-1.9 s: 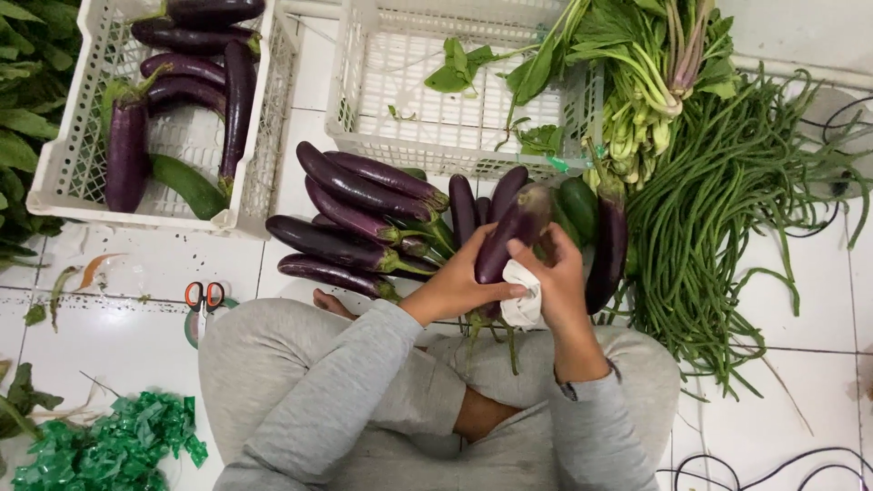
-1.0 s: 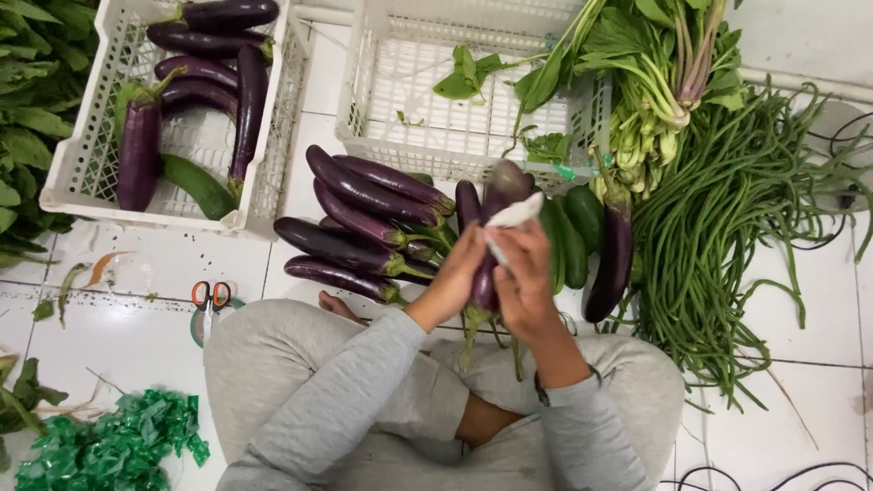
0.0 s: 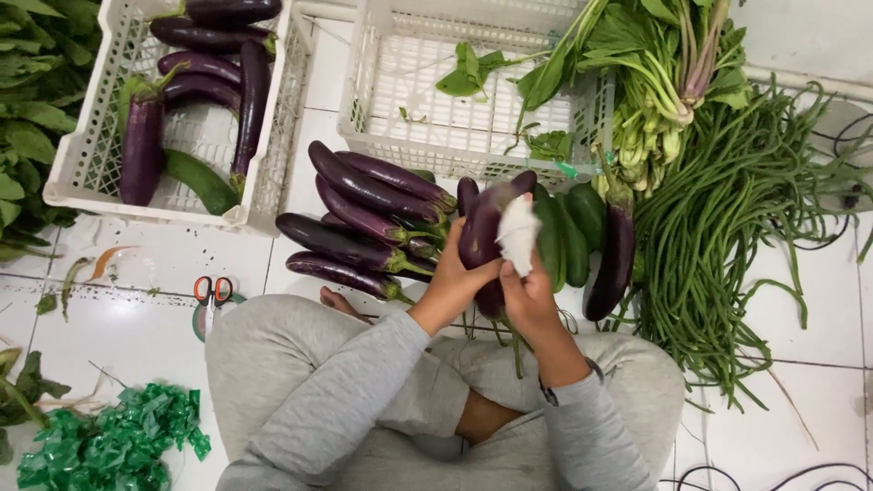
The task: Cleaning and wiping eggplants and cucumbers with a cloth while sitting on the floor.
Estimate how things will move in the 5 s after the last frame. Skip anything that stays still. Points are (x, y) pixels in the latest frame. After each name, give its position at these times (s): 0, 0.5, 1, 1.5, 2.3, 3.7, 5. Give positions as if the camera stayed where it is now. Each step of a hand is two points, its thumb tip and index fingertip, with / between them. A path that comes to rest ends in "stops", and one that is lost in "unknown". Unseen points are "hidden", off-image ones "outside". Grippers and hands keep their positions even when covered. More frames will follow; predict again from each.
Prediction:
plump purple eggplant: (484, 229) (466, 207) (478, 210) (471, 208) (518, 282) (551, 289) (526, 284)
white wiping cloth: (517, 233) (476, 249) (490, 244) (493, 244) (573, 206) (577, 231) (563, 237)
left hand: (513, 255)/(491, 225) (447, 199)/(450, 185) (473, 210)/(466, 197) (462, 208)/(463, 191) (531, 281)/(532, 227) (538, 315)/(543, 254) (532, 318)/(536, 260)
right hand: (516, 259)/(504, 233) (480, 275)/(471, 230) (485, 264)/(500, 239) (482, 264)/(494, 236) (560, 242)/(573, 205) (622, 255)/(576, 225) (559, 242)/(556, 224)

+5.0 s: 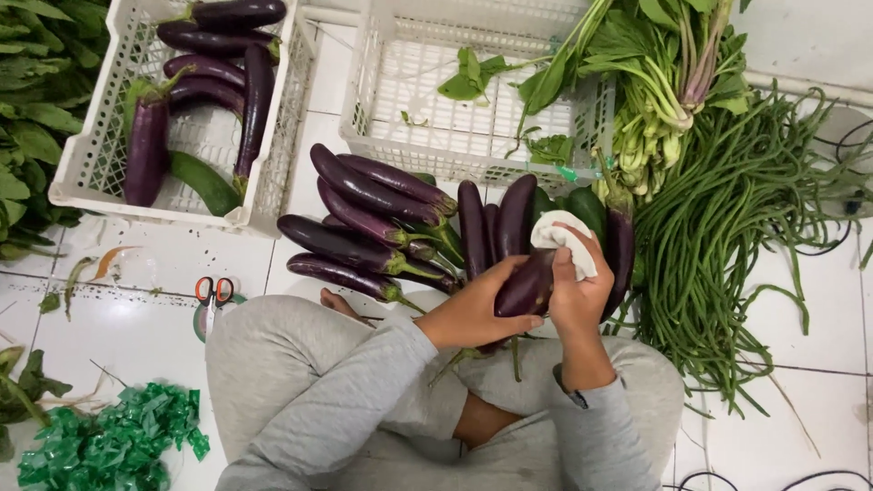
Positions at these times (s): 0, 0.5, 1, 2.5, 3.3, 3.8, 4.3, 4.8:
plump purple eggplant: (527, 286) (478, 211) (494, 264) (483, 226) (532, 286) (474, 210) (400, 216) (187, 185)
white wiping cloth: (563, 240) (471, 251) (513, 230) (534, 231) (565, 215) (468, 252) (536, 235) (519, 238)
left hand: (532, 320)/(537, 262) (440, 211)/(475, 203) (493, 244)/(499, 218) (445, 213)/(465, 186) (544, 313)/(540, 248) (458, 233)/(476, 223) (337, 200)/(392, 190) (135, 227)/(184, 182)
right hand: (560, 244)/(557, 227) (489, 297)/(460, 260) (508, 269)/(497, 224) (548, 253)/(558, 228) (593, 258)/(577, 218) (479, 299)/(473, 269) (537, 241)/(545, 236) (521, 242)/(529, 236)

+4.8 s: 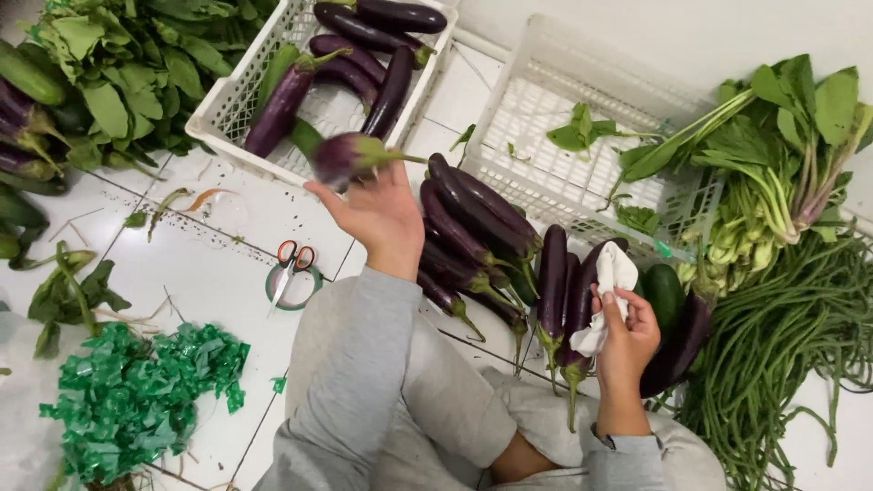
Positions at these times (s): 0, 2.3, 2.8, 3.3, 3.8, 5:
plump purple eggplant: (348, 155) (335, 141) stops
white wiping cloth: (607, 293) (579, 323) (578, 320) (590, 349) hidden (626, 339)
long purple eggplant: (580, 300) (580, 300) (580, 300) (580, 300) (597, 285) (550, 267)
left hand: (306, 180)/(342, 151) (597, 295)/(592, 283) (591, 281)/(569, 275) (589, 279)/(566, 278) (586, 283)/(567, 285) (573, 260)/(568, 248)
right hand: (609, 297)/(617, 294) (594, 319)/(606, 321) (595, 309)/(610, 310) (605, 316)/(613, 298) (582, 301)/(617, 300) (673, 311)/(653, 291)

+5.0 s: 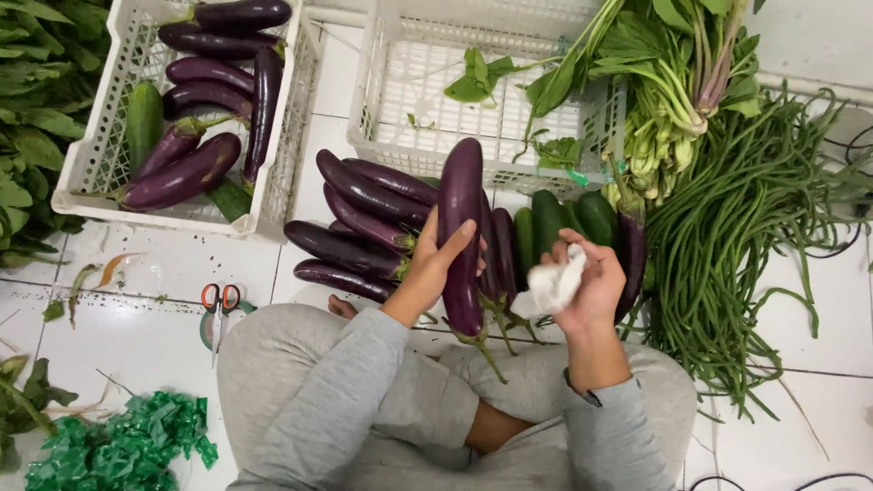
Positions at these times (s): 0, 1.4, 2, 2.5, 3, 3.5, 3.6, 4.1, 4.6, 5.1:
white wiping cloth: (551, 285) (558, 243) (475, 286) (477, 294) (630, 255) (587, 260) (554, 250) (481, 282) (480, 264) (620, 233)
long purple eggplant: (460, 235) (513, 281) (451, 194) (509, 222) (554, 281) (524, 296) (512, 296) (449, 219) (497, 237) (543, 294)
left hand: (471, 224)/(470, 210) (506, 268)/(529, 230) (441, 210)/(457, 192) (478, 237)/(505, 206) (538, 306)/(543, 249) (544, 316)/(532, 268) (533, 298)/(520, 254) (418, 219)/(439, 197) (470, 239)/(488, 209) (529, 298)/(542, 257)
right hand: (588, 243)/(565, 228) (548, 268)/(558, 209) (461, 305)/(468, 280) (460, 303)/(453, 283) (613, 236)/(616, 215) (575, 254)/(576, 217) (546, 256)/(549, 209) (472, 304)/(488, 262) (476, 288)/(468, 259) (617, 232)/(628, 209)

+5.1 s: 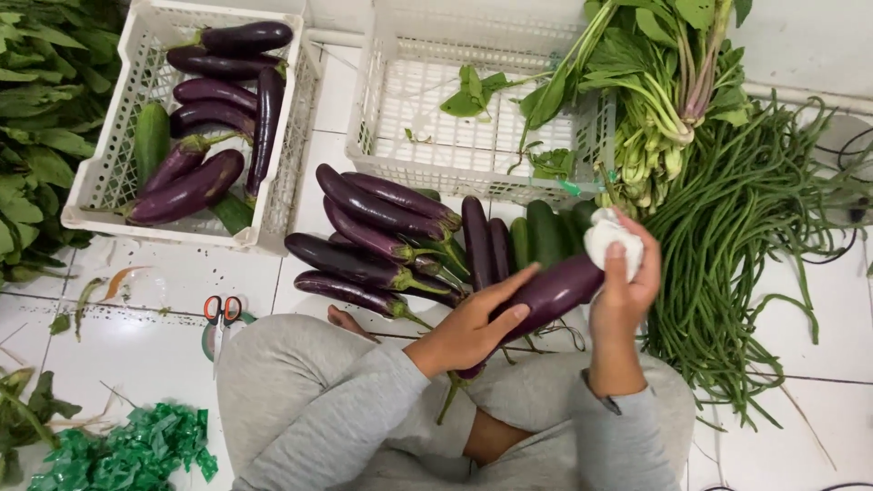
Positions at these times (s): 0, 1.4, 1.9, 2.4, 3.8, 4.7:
white wiping cloth: (612, 243) (497, 283) (619, 257) (517, 260) (628, 277) (481, 302)
long purple eggplant: (537, 303) (509, 263) (540, 313) (487, 272) (535, 325) (465, 222)
left hand: (523, 307)/(536, 267) (490, 281)/(501, 236) (542, 352)/(543, 279) (476, 259)/(489, 235) (531, 347)/(543, 293) (467, 250)/(466, 222)
right hand: (609, 241)/(620, 218) (496, 301)/(495, 255) (642, 257)/(609, 233) (504, 288)/(513, 266) (599, 255)/(635, 213) (468, 319)/(483, 270)

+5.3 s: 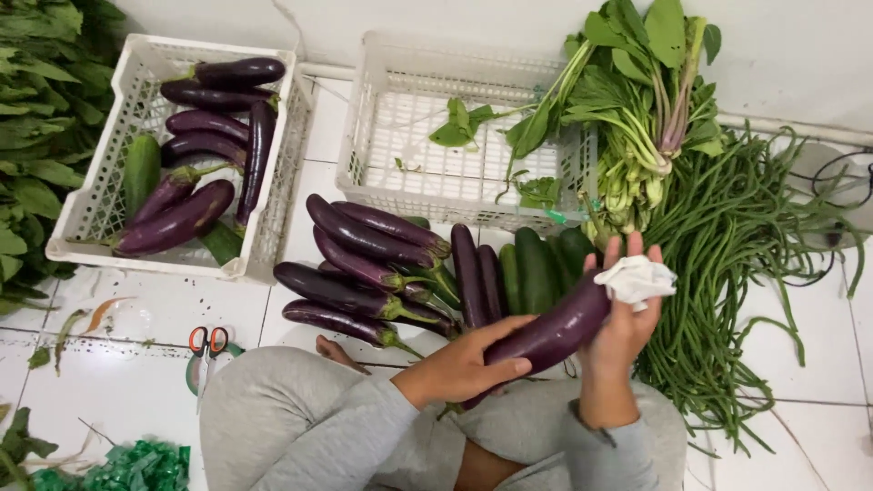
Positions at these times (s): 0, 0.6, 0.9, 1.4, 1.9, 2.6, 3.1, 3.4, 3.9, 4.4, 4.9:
white wiping cloth: (636, 281) (452, 307) (461, 301) (474, 308) (644, 299) (454, 287) (504, 312) (534, 293) (614, 295) (531, 322) (470, 329)
long purple eggplant: (544, 340) (472, 250) (441, 244) (488, 246) (556, 340) (449, 231) (457, 243) (521, 280) (546, 333) (470, 247) (475, 240)
left hand: (528, 362)/(539, 318) (448, 270)/(460, 246) (433, 262)/(443, 240) (466, 286)/(475, 240) (526, 362)/(545, 313) (411, 263)/(428, 226) (428, 262)/(438, 224) (496, 313)/(516, 275) (522, 361)/(536, 307) (432, 263)/(456, 227) (430, 266)/(451, 231)
right hand: (612, 278)/(659, 251) (459, 326)/(450, 286) (471, 319)/(476, 307) (468, 320)/(477, 284) (658, 313)/(631, 248) (475, 310)/(476, 316) (501, 345)/(509, 294) (502, 317)/(500, 278) (610, 276)/(604, 277) (534, 334)/(533, 313) (453, 352)/(452, 304)

